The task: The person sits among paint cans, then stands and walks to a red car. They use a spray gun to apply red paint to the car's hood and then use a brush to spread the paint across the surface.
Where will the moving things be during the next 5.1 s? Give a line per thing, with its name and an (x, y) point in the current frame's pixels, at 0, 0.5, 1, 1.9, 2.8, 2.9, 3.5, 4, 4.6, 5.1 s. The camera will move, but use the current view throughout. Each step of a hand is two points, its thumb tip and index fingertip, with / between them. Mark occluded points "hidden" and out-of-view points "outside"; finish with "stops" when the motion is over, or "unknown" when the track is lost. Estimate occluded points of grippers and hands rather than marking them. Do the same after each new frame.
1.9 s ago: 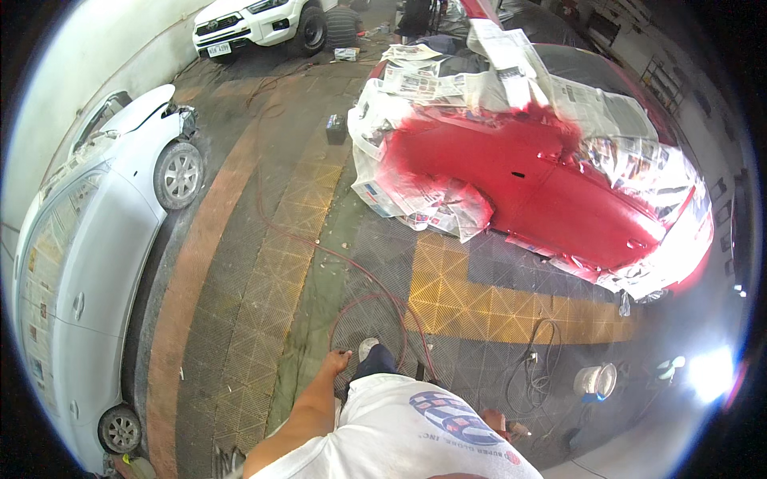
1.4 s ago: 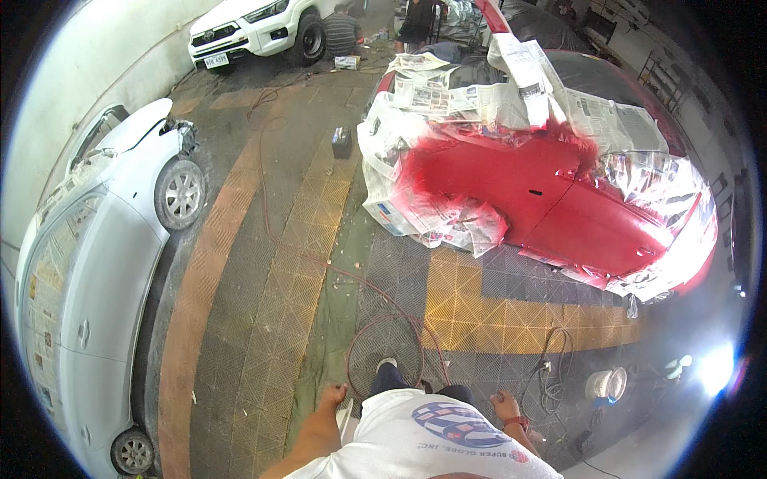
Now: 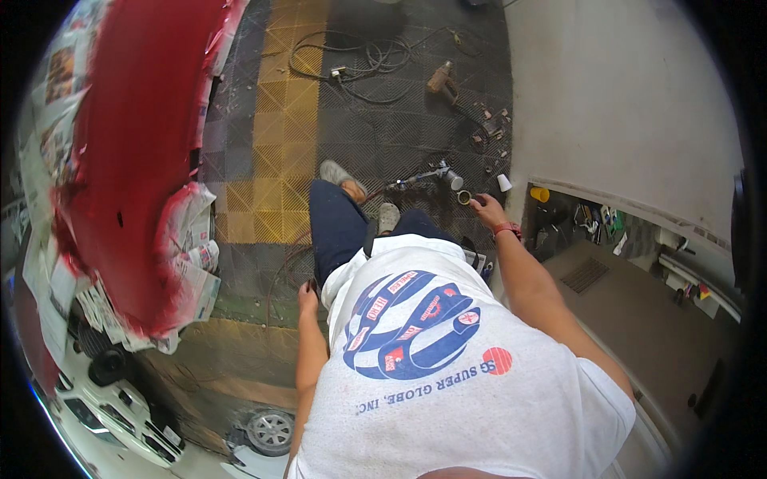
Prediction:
orange corded heat gun: (442, 81) (442, 81) (442, 81) (396, 61) (134, 99) (94, 191) (33, 264) (97, 324) (68, 282) (96, 254)
left hand: (311, 280)/(310, 280) (298, 159)/(298, 164) (353, 170)/(345, 166) (377, 155)/(367, 147) (247, 118)/(233, 104) (221, 175)/(211, 158) (239, 256)/(244, 252) (240, 308)/(247, 299) (216, 307)/(223, 299) (216, 306)/(228, 297)
right hand: (469, 202)/(475, 196) (459, 156)/(467, 153) (428, 113)/(436, 112) (408, 85)/(412, 77) (182, 121)/(184, 116) (132, 197)/(136, 191) (48, 273)/(44, 262) (117, 317)/(116, 311) (76, 281)/(82, 277) (110, 258)/(106, 252)

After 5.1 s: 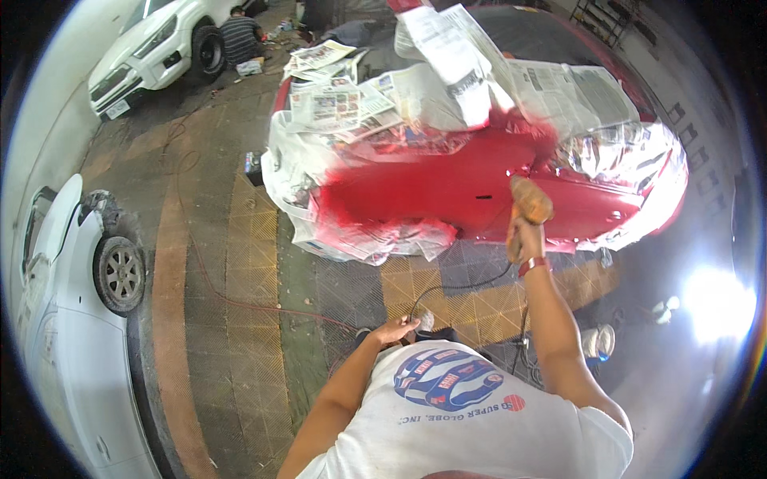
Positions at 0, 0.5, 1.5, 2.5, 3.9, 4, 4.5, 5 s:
orange corded heat gun: (529, 205) (381, 196) (574, 232) (377, 231) (384, 235) (373, 226) (488, 200) (562, 195)
left hand: (418, 321)/(413, 326) (380, 325)/(379, 324) (350, 333)/(346, 336) (325, 397)/(328, 403) (326, 382)/(322, 388) (329, 385)/(326, 390) (328, 358)/(325, 363) (314, 338)/(314, 342)
right hand: (513, 217)/(518, 212) (376, 216)/(375, 211) (555, 228)/(555, 233) (371, 247)/(375, 237) (380, 254)/(383, 250) (367, 246)/(369, 243) (477, 220)/(481, 211) (537, 209)/(549, 207)

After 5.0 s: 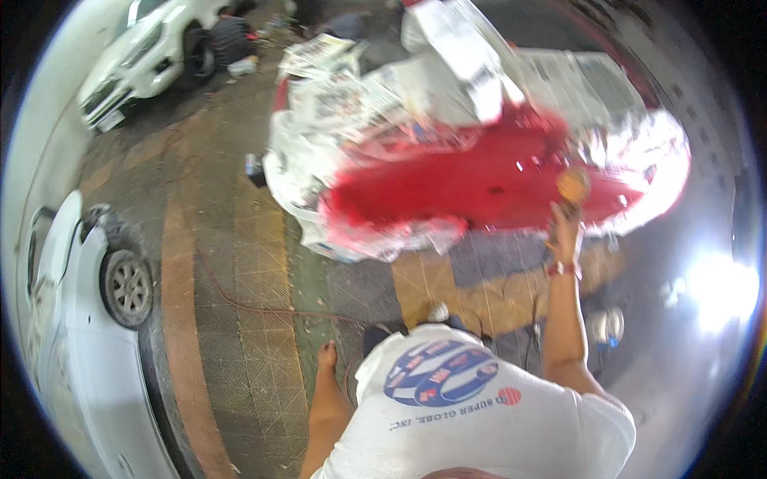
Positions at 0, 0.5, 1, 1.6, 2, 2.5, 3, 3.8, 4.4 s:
orange corded heat gun: (572, 189) (416, 176) (515, 158) (552, 147) (535, 154) (592, 195) (431, 188) (528, 201) (517, 228)
left hand: (329, 343)/(328, 347) (334, 376)/(333, 380) (348, 362)/(349, 367) (340, 347)/(341, 351) (357, 376)/(354, 380) (340, 352)/(335, 355) (337, 367)/(335, 370) (338, 356)/(335, 359) (349, 369)/(348, 373)
right hand: (548, 204)/(559, 201) (409, 202)/(415, 194) (510, 182)/(512, 181) (546, 167)/(550, 162) (537, 171)/(536, 172) (574, 208)/(576, 206) (421, 216)/(423, 195) (519, 218)/(521, 212) (500, 243)/(503, 240)

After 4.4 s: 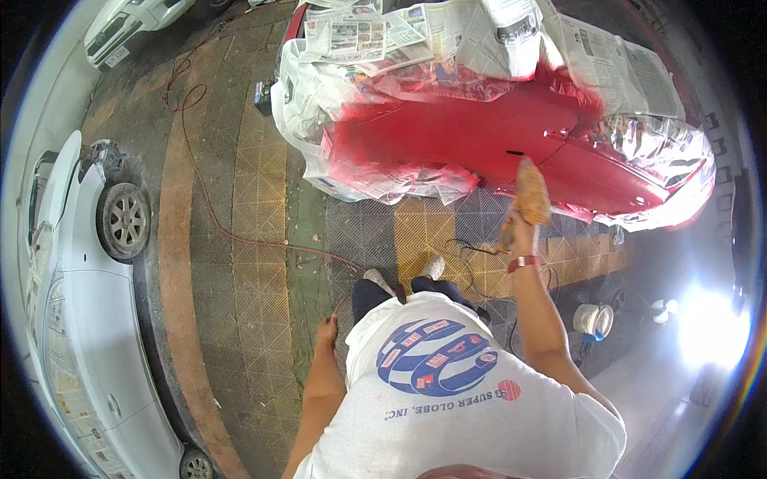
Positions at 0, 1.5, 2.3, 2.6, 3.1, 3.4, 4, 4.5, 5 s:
orange corded heat gun: (531, 195) (558, 215) (423, 194) (525, 195) (539, 181) (420, 157) (484, 139) (616, 168) (446, 108)
left hand: (335, 314)/(333, 318) (308, 296)/(310, 299) (325, 355)/(325, 360) (317, 328)/(319, 333) (327, 297)/(326, 300) (325, 326)/(325, 329) (341, 336)/(339, 339) (317, 274)/(316, 275) (328, 332)/(327, 334)
right hand: (511, 207)/(514, 205) (532, 211)/(534, 212) (410, 211)/(413, 209) (508, 206)/(513, 204) (518, 192)/(524, 190) (406, 180)/(409, 179) (475, 158)/(476, 158) (594, 170)/(600, 172) (434, 134)/(439, 142)

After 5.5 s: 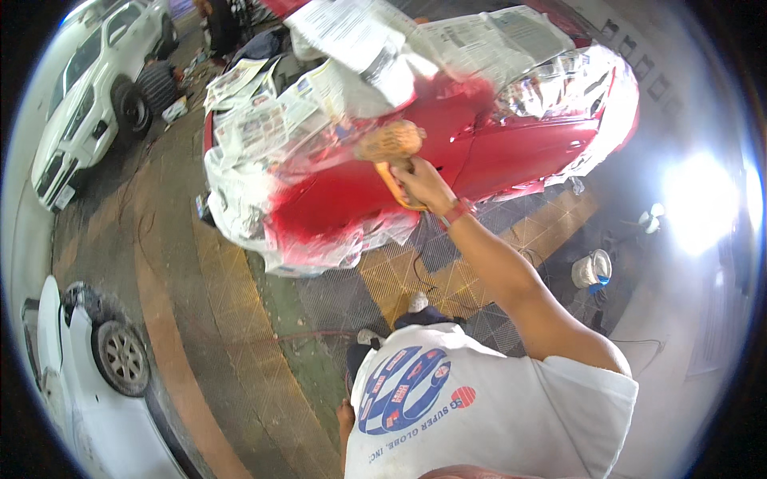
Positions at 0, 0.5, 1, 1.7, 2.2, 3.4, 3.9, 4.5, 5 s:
orange corded heat gun: (391, 146) (530, 118) (423, 123) (549, 134) (371, 176) (522, 183) (354, 225) (378, 233) (508, 203)
left hand: (343, 394)/(351, 404) (309, 351)/(311, 353) (343, 390)/(348, 395) (332, 371)/(328, 375) (325, 380)/(327, 383) (314, 358)/(315, 360) (346, 408)/(354, 409) (340, 402)/(343, 406) (312, 371)/(315, 374)
right hand: (393, 168)/(395, 172) (516, 135)/(530, 132) (431, 144)/(429, 144) (529, 141)/(530, 146) (370, 203)/(369, 193) (501, 184)/(505, 189) (350, 252)/(354, 238) (375, 252)/(374, 245) (491, 206)/(492, 208)

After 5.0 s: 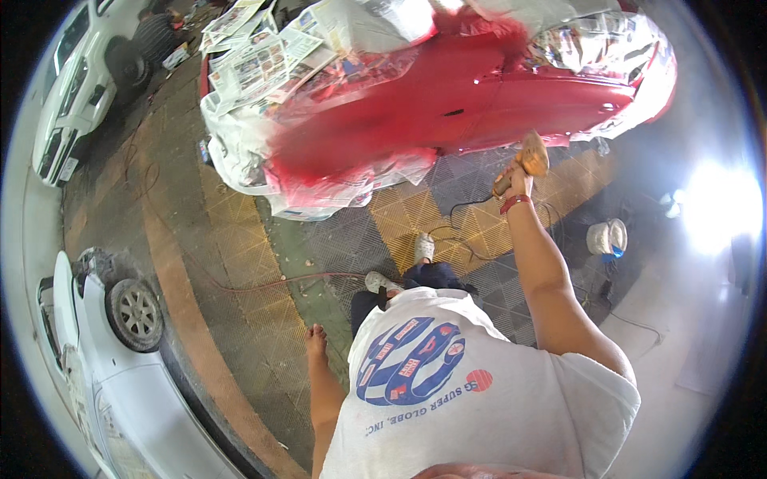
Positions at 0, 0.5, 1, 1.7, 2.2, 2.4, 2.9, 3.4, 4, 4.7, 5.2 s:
orange corded heat gun: (530, 158) (370, 201) (398, 156) (472, 126) (289, 176) (336, 145) (551, 83) (434, 63) (307, 158) (549, 136) (368, 195)
left hand: (315, 324)/(319, 326) (339, 365)/(345, 368) (343, 341)/(345, 344) (337, 332)/(340, 334) (343, 361)/(347, 362) (347, 357)/(350, 359) (321, 322)/(324, 323) (341, 345)/(347, 348) (385, 274)/(365, 253) (426, 264)/(421, 272) (406, 310)/(413, 312)
right hand: (510, 159)/(512, 160) (364, 226)/(367, 217) (399, 178)/(398, 163) (458, 148)/(462, 141) (296, 206)/(297, 204) (339, 176)/(341, 171) (534, 93)/(537, 94) (436, 86)/(438, 92) (309, 179)/(311, 189) (530, 143)/(531, 145) (372, 215)/(369, 204)

